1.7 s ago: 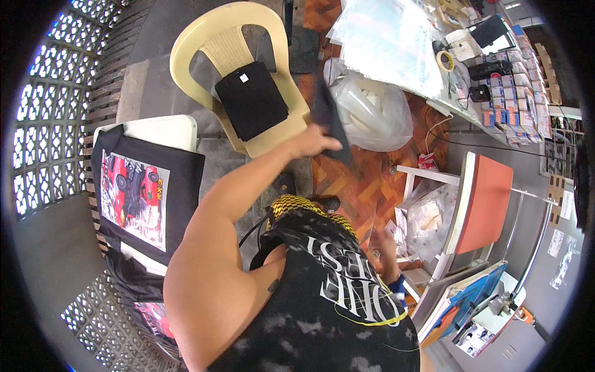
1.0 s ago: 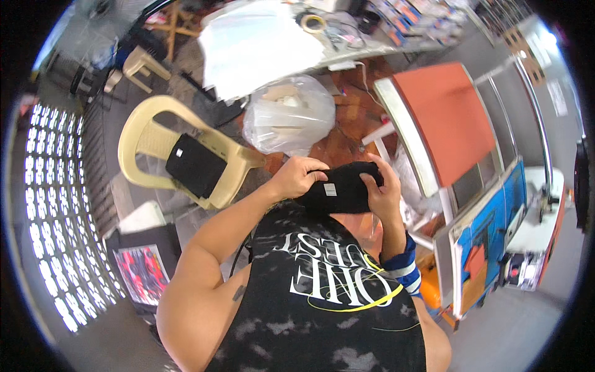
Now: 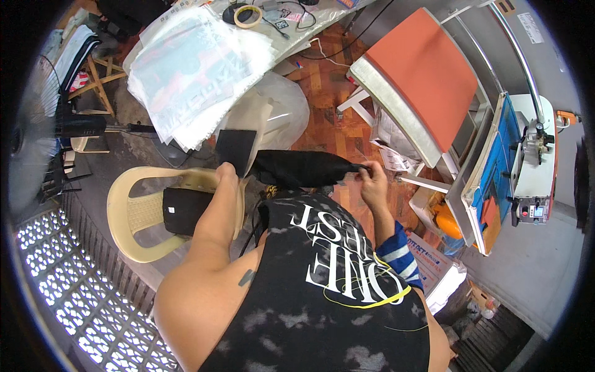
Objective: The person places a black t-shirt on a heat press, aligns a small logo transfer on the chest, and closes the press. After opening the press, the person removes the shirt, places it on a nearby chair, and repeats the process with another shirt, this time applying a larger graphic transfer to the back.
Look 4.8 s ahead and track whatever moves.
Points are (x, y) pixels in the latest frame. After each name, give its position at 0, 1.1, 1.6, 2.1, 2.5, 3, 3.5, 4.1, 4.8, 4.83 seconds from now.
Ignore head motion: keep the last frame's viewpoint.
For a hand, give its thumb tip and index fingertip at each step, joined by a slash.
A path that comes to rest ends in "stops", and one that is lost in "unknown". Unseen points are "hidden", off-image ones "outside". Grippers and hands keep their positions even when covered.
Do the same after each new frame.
black t-shirt: (302, 168) (360, 174) (400, 179) (444, 134) (435, 147) (419, 105) (429, 126) (426, 119) (399, 89) (402, 89)
thin paper shirt insert: (244, 132) (288, 94) (288, 94) hidden hidden hidden hidden hidden hidden hidden
left hand: (227, 163)/(230, 165) (331, 129)/(335, 135) (343, 154)/(353, 142) (401, 97)/(396, 73) (393, 94)/(398, 80) (457, 49)/(430, 47) (403, 60)/(409, 51) (361, 20)/(359, 23) (348, 43)/(346, 63) (350, 39)/(349, 55)
right hand: (360, 168)/(361, 166) (442, 202)/(452, 200) (443, 207)/(452, 205) (466, 179)/(471, 172) (459, 206)/(463, 207) (408, 163)/(414, 161) (448, 212)/(451, 213) (454, 204)/(458, 199) (442, 132)/(427, 130) (446, 132)/(433, 131)

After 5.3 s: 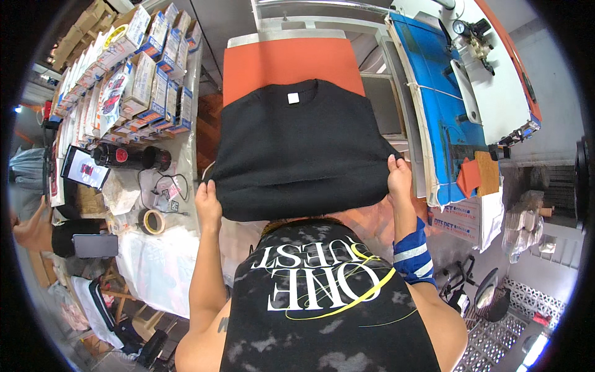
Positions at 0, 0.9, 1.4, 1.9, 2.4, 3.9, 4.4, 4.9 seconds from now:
black t-shirt: (299, 153) (299, 157) (297, 158) (296, 164) (296, 163) (290, 164) (295, 155) (298, 159)
small orange rubber pad: (470, 174) (476, 170) (265, 111) (296, 89) hidden hidden hidden hidden
left hand: (210, 179)/(215, 189) (213, 170)/(213, 167) (257, 114)/(261, 103) (295, 95)/(297, 89) (282, 104)/(278, 97) (281, 131)/(272, 124) (57, 128)/(57, 127) (64, 141)/(66, 137)
right hand: (390, 155)/(387, 169) (472, 168)/(484, 166) (301, 116)/(302, 105) (303, 102)/(304, 95) (309, 101)/(309, 96) (286, 129)/(287, 111) (288, 116)/(296, 100) (297, 119)/(303, 103)

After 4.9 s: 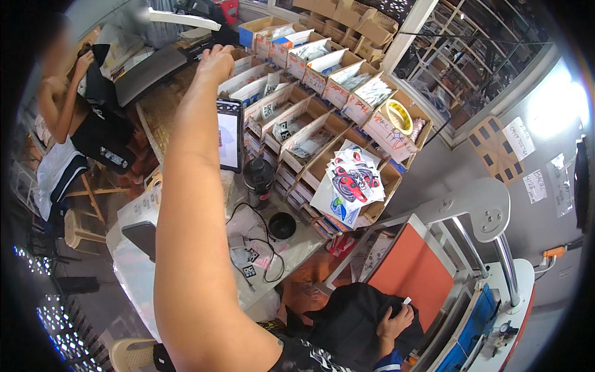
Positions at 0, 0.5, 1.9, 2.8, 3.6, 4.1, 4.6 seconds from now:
small logo transfer film: hidden (232, 70) (238, 67) hidden hidden (242, 63) (231, 57)
left hand: (224, 69)/(231, 68) (229, 62)/(229, 59) (229, 62)/(229, 61) (255, 65)/(237, 68) (249, 58)/(238, 66) (228, 70)/(232, 62) (220, 64)/(224, 57)

